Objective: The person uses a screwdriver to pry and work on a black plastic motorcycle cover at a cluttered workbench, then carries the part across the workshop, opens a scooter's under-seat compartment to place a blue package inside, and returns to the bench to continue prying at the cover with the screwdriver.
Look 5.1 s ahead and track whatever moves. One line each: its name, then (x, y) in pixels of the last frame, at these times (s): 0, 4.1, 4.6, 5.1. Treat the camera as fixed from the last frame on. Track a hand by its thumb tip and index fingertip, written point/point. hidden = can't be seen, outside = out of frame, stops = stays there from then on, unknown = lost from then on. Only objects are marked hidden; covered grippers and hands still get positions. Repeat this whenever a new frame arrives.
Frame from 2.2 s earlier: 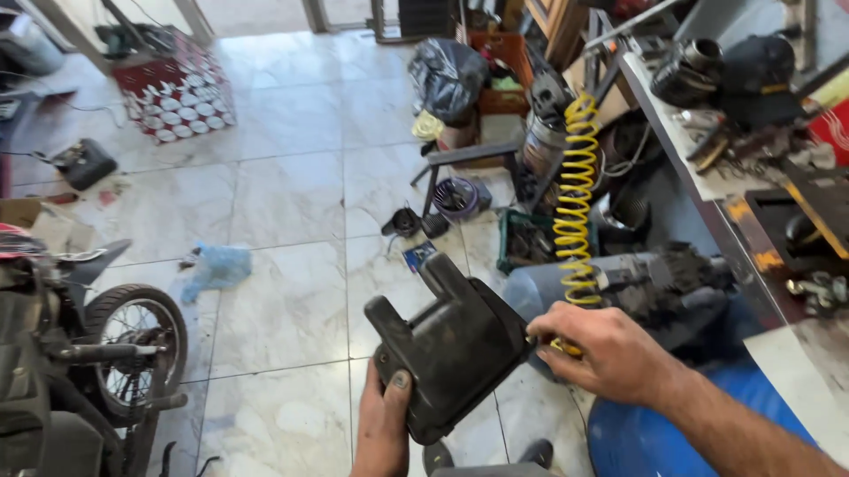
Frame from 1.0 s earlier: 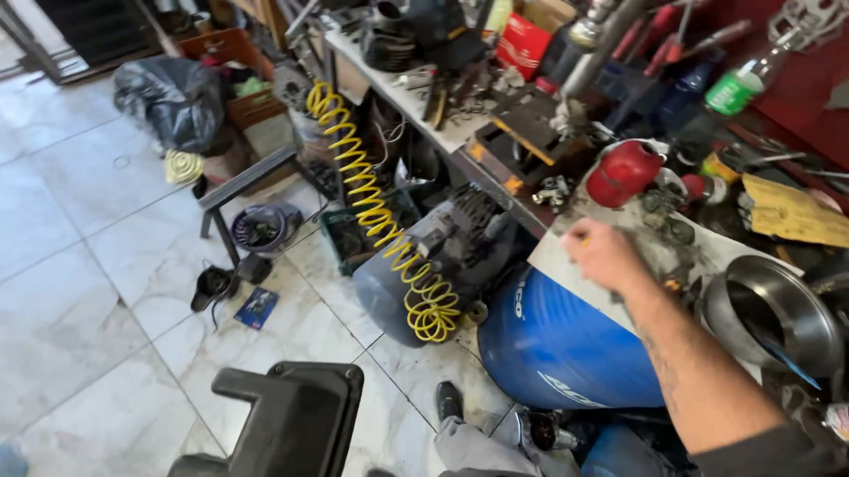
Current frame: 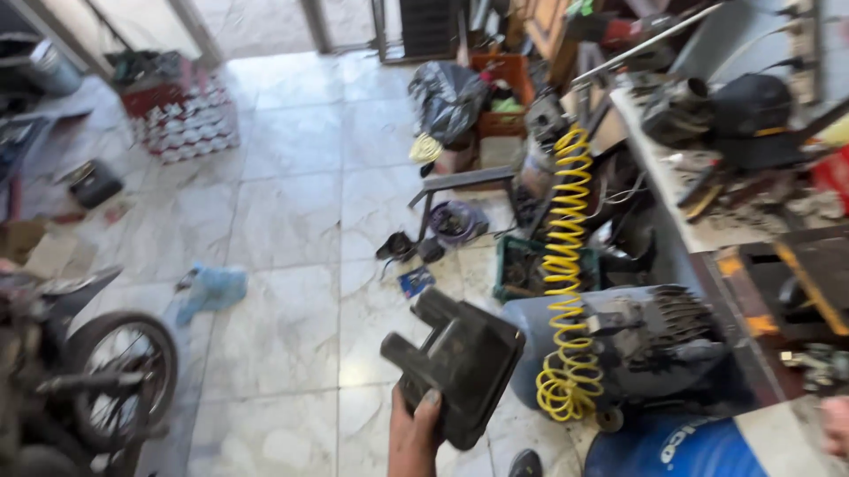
black plastic motorcycle air box cover: (458, 367) (437, 391) (438, 397) (428, 396)
long screwdriver with grey and yellow handle: hidden (558, 460) outside (519, 473)
left hand: (432, 393)/(422, 368) (409, 426)/(401, 390) (420, 435)/(398, 394) (405, 435)/(389, 397)

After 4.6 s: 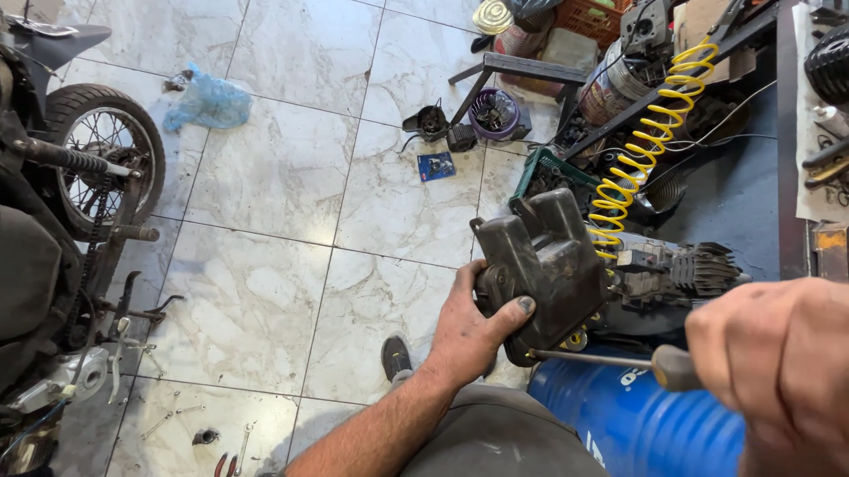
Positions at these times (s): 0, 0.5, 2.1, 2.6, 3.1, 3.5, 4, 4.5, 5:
black plastic motorcycle air box cover: (544, 276) (533, 272) (515, 235) (516, 235) (513, 222) (503, 228) (492, 224) (481, 220) (474, 221)
long screwdriver with grey and yellow handle: (663, 367) (672, 367) (666, 349) (668, 336) (662, 342) (627, 338) (616, 319) (604, 316) (590, 323)
left hand: (524, 307)/(485, 263) (509, 302)/(474, 263) (490, 273)/(460, 235) (494, 273)/(459, 233) (492, 264)/(462, 227) (471, 254)/(448, 221) (456, 251)/(439, 222) (448, 249)/(430, 217) (444, 242)/(423, 217)
right hand: (845, 411)/(826, 419) (840, 380)/(843, 404) (765, 409)/(794, 341) (789, 412)/(789, 316) (773, 398)/(761, 340) (738, 363)/(694, 312) (692, 345)/(658, 297) (683, 329)/(650, 283) (669, 336)/(638, 284)

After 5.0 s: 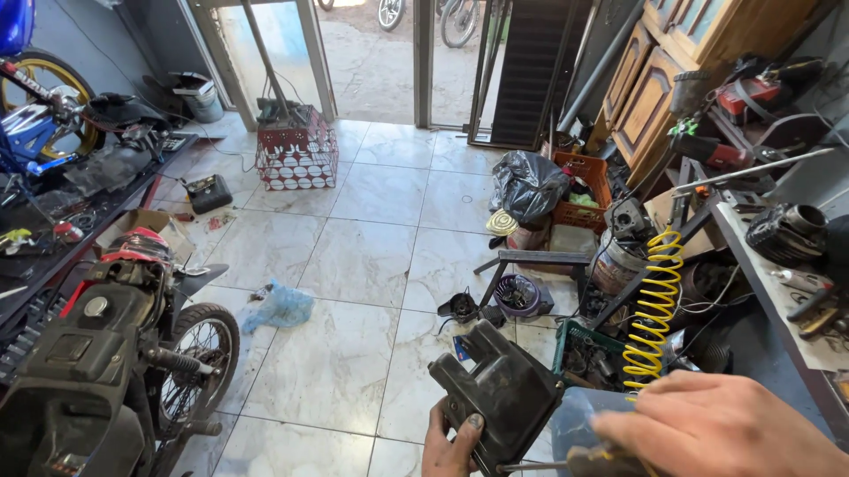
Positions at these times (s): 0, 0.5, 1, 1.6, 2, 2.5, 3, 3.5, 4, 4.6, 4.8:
black plastic motorcycle air box cover: (499, 395) (484, 387) (464, 350) (454, 335) (455, 336) (454, 337) (458, 360) (441, 360) (426, 358) (438, 379) (439, 379)
long screwdriver with grey and yellow handle: (577, 462) (562, 448) (553, 405) (544, 385) (547, 382) (541, 383) (543, 399) (537, 438) (554, 450) (615, 399) (616, 398)
left hand: (474, 415)/(456, 395) (462, 405)/(447, 389) (448, 372)/(429, 356) (442, 359)/(418, 341) (443, 362)/(418, 343) (445, 362)/(419, 344) (440, 378)/(419, 356) (419, 378)/(397, 350) (406, 383)/(380, 352) (396, 397)/(387, 368) (399, 398)/(387, 369)
right hand: (638, 469)/(601, 426) (607, 465)/(584, 405) (619, 431)/(589, 375) (608, 397)/(582, 337) (609, 394)/(587, 330) (597, 389)/(574, 334) (588, 397)/(581, 354) (614, 474)/(575, 422) outside/(618, 427) (689, 441)/(661, 387) (695, 438)/(666, 386)

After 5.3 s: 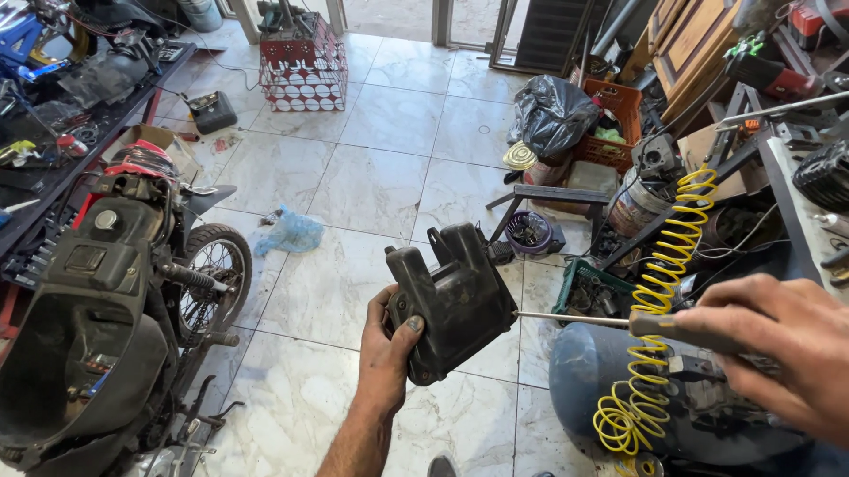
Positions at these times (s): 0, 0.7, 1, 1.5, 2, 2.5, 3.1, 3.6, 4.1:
long screwdriver with grey and yellow handle: (634, 325) (614, 335) (622, 330) (609, 333) (606, 331) (617, 330) (609, 330) (605, 329) (613, 342)
right hand: (725, 357)/(686, 311) (679, 364)/(672, 311) (674, 346)/(685, 292) (666, 350)/(661, 304) (668, 360)/(669, 302) (672, 344)/(680, 293) (659, 345)/(659, 303) (661, 347)/(660, 302) (672, 377)/(677, 303)

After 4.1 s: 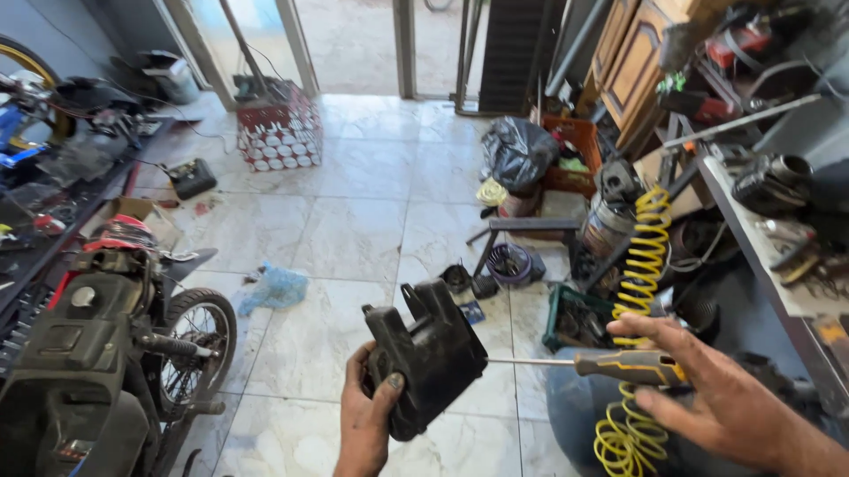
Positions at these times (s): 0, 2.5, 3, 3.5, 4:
black plastic motorcycle air box cover: (426, 358) hidden outside outside hidden
long screwdriver with grey and yellow handle: (581, 364) outside outside outside outside
right hand: (639, 392)/(632, 321) outside outside outside outside

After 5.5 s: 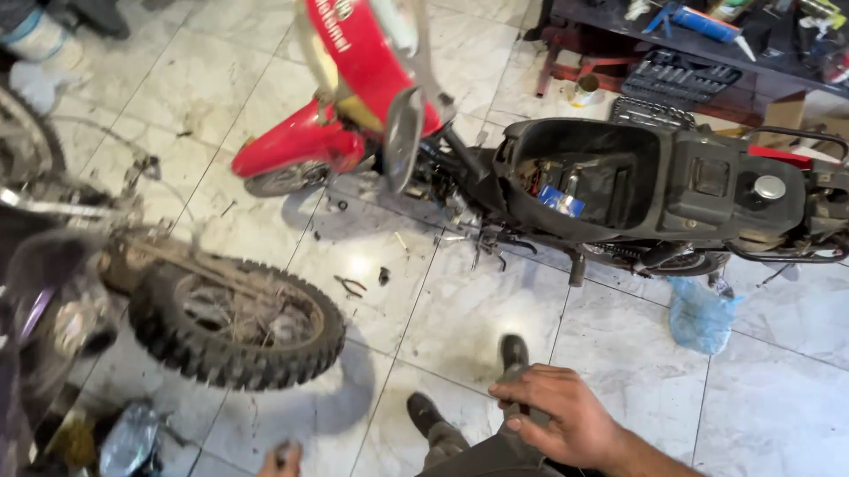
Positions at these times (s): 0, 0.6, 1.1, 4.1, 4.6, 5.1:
small blue package: (560, 201) (560, 201) (558, 177) hidden (563, 234) hidden
left hand: (299, 454)/(288, 445) (436, 196)/(431, 202) unknown
right hand: (509, 424)/(496, 392) (583, 189)/(571, 185) (574, 149)/(563, 152) (562, 245)/(565, 232) (524, 371)/(523, 356) outside

